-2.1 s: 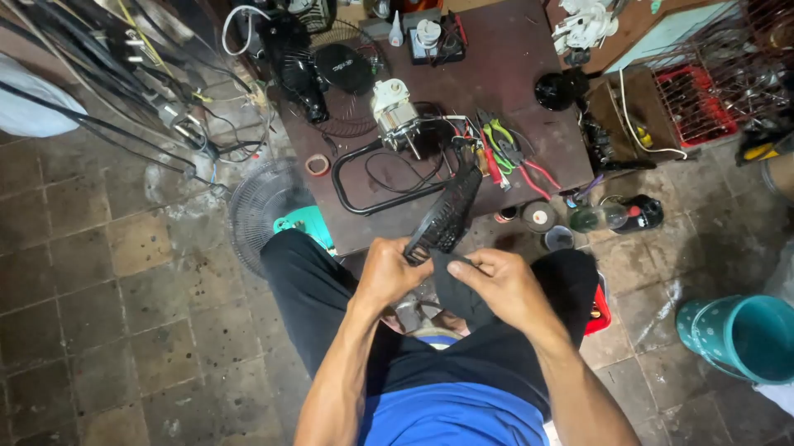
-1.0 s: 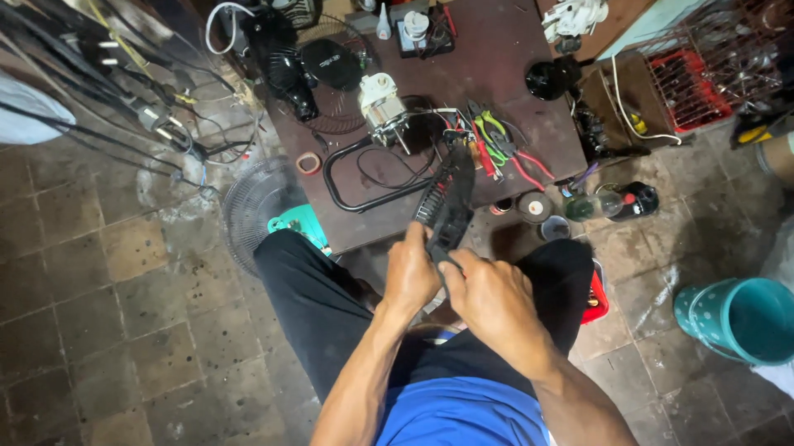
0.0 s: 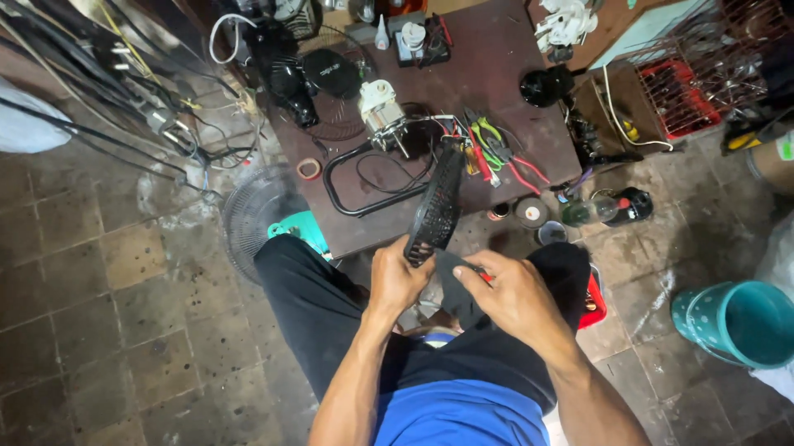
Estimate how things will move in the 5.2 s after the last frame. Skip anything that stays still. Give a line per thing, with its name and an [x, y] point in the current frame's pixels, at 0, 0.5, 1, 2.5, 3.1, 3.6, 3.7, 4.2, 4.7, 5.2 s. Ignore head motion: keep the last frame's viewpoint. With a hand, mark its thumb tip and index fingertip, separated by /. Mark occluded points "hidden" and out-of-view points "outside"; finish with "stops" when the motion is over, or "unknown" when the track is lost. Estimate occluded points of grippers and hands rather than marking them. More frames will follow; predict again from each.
black plastic fan grille: [438, 204] [446, 208] [436, 206] [449, 208] [445, 212] [449, 208] [449, 207] [450, 205] [453, 200] [455, 198]
dark gray sandpaper sheet with red tool: [455, 284] [449, 282] [450, 278] [449, 282] [456, 288] [441, 272] [438, 270] [442, 279] [443, 263] [452, 265]
left hand: [435, 260]/[423, 262] [441, 262]/[430, 261] [426, 256]/[420, 255] [450, 272]/[420, 226] [437, 265]/[425, 269] [435, 273]/[436, 265] [432, 272]/[433, 266] [430, 269]/[434, 260] [440, 259]/[439, 257] [448, 255]/[439, 254]
right hand: [462, 275]/[463, 268] [451, 267]/[446, 265] [458, 268]/[453, 265] [457, 275]/[455, 271] [469, 281]/[462, 274] [447, 278]/[448, 278] [443, 279]/[446, 274] [452, 279]/[452, 270] [453, 275]/[457, 264] [462, 272]/[465, 262]

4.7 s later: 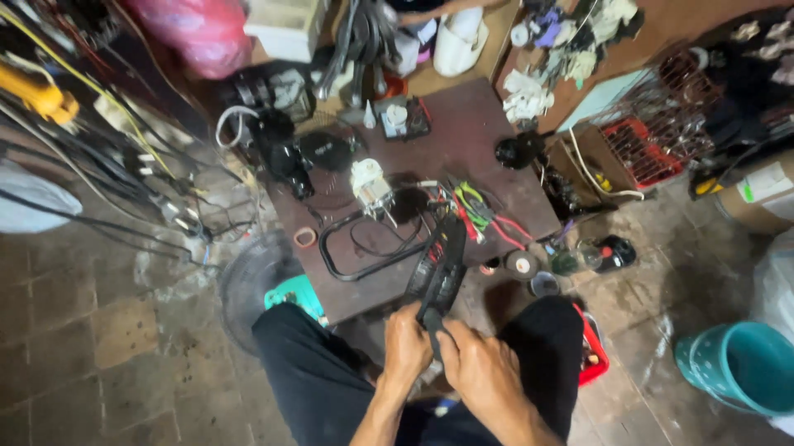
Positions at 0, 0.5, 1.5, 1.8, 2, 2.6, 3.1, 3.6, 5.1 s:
dark gray sandpaper sheet with red tool: [433, 328] [442, 329] [449, 353] [445, 350] [446, 351] [436, 342] [444, 347] [442, 350] [436, 351]
left hand: [431, 324]/[430, 322] [438, 320]/[429, 319] [434, 322]/[428, 323] [432, 328]/[423, 330] [436, 331]/[430, 324] [435, 335]/[428, 329] [430, 327]/[419, 339] [435, 331]/[429, 324] [432, 330]/[425, 309]
right hand: [444, 340]/[447, 328] [452, 337]/[454, 325] [458, 355]/[456, 342] [456, 353]/[454, 339] [455, 345]/[452, 340] [446, 348]/[445, 338] [446, 337]/[439, 329] [448, 345]/[443, 338] [446, 350]/[443, 338]

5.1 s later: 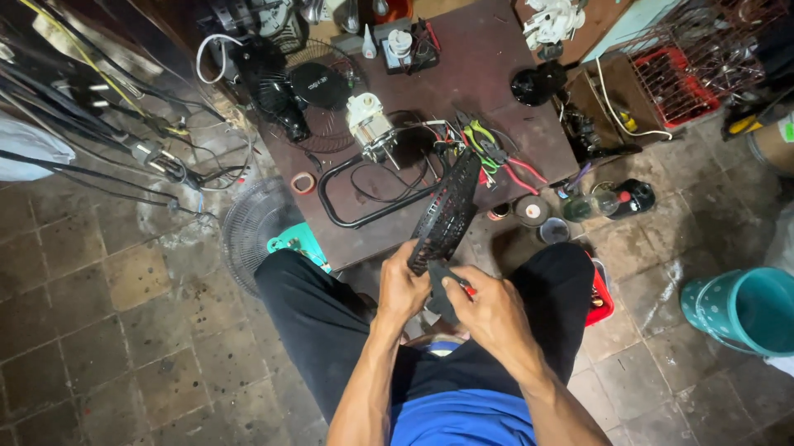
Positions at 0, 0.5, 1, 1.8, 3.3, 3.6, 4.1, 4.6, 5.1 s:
dark gray sandpaper sheet with red tool: [440, 289] [437, 273] [445, 290] [436, 286] [452, 285] [454, 301] [440, 281] [442, 279] [449, 282]
left hand: [436, 268]/[429, 247] [431, 269]/[427, 235] [451, 265]/[428, 237] [436, 273]/[427, 274] [442, 275]/[442, 277] [439, 279]/[438, 275] [439, 279]/[428, 242] [450, 285]/[428, 237] [458, 282]/[437, 243]
right hand: [451, 288]/[448, 277] [446, 290]/[446, 277] [457, 295]/[456, 280] [442, 289]/[442, 275] [458, 296]/[461, 284] [464, 308]/[465, 297] [445, 297]/[449, 283] [441, 294]/[447, 285] [450, 292]/[456, 276]

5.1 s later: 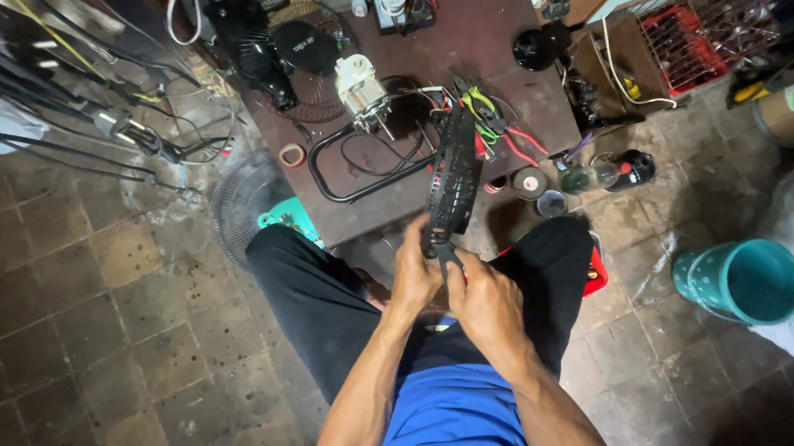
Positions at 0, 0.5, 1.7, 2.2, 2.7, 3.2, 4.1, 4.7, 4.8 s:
black plastic fan grille: [453, 177] [443, 171] [435, 173] [454, 171] [463, 165] [432, 166] stops
dark gray sandpaper sheet with red tool: [447, 259] [458, 276] [463, 277] [464, 257] [467, 259] [447, 270] [441, 258] [450, 272] [448, 272]
left hand: [457, 258]/[434, 217] [445, 249]/[442, 232] [459, 242]/[449, 236] [463, 251]/[441, 211] [464, 247]/[444, 207] [431, 260]/[435, 247] [445, 253]/[443, 257] [437, 256]/[443, 246] [442, 253]/[441, 253]
right hand: [448, 270]/[454, 253] [470, 282]/[473, 263] [477, 286]/[480, 265] [473, 274]/[472, 250] [473, 263]/[473, 243] [461, 280]/[464, 257] [447, 274]/[446, 256] [465, 285]/[466, 264] [463, 285]/[465, 263]

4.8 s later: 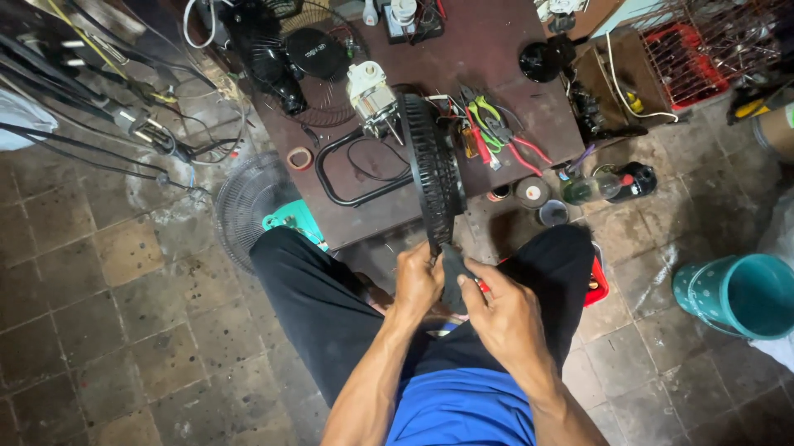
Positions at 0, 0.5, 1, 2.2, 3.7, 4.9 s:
black plastic fan grille: [432, 170] [432, 172] [432, 183] [443, 191] [450, 182] [456, 172]
dark gray sandpaper sheet with red tool: [452, 274] [447, 262] [468, 276] [477, 280] [484, 289] [545, 273]
left hand: [446, 256]/[445, 256] [453, 259]/[449, 271] [457, 259]/[453, 264] [447, 240]/[459, 245] [459, 248]/[472, 240] [441, 241]/[457, 236]
right hand: [466, 286]/[469, 266] [455, 286]/[453, 263] [477, 287]/[475, 268] [492, 287]/[490, 270] [497, 301]/[498, 279] [574, 291]/[580, 264]

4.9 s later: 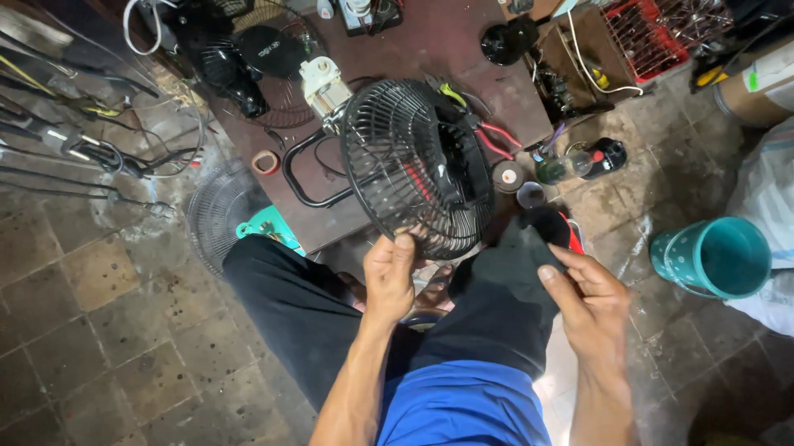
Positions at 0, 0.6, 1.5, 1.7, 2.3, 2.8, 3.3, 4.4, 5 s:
black plastic fan grille: [417, 168] [415, 161] [420, 165] [418, 173] [400, 188] [406, 199] [408, 200] [415, 185] [420, 187]
dark gray sandpaper sheet with red tool: [516, 263] [477, 246] [454, 216] [457, 216] [437, 249] [422, 261] [423, 269] [433, 279] [433, 277]
left hand: [407, 240]/[425, 233] [431, 259]/[436, 268] [412, 256]/[414, 253] [416, 276]/[424, 255] [395, 250]/[390, 247] [395, 253]/[386, 256] [397, 249]/[381, 256] [418, 259]/[397, 206] [435, 255]/[395, 210]
right hand: [545, 278]/[549, 250] [514, 242]/[507, 221] [445, 218]/[465, 194] [448, 220]/[467, 197] [453, 248]/[455, 229] [425, 257]/[421, 240] [430, 262]/[422, 245] [448, 285]/[445, 264] [446, 282]/[435, 268]

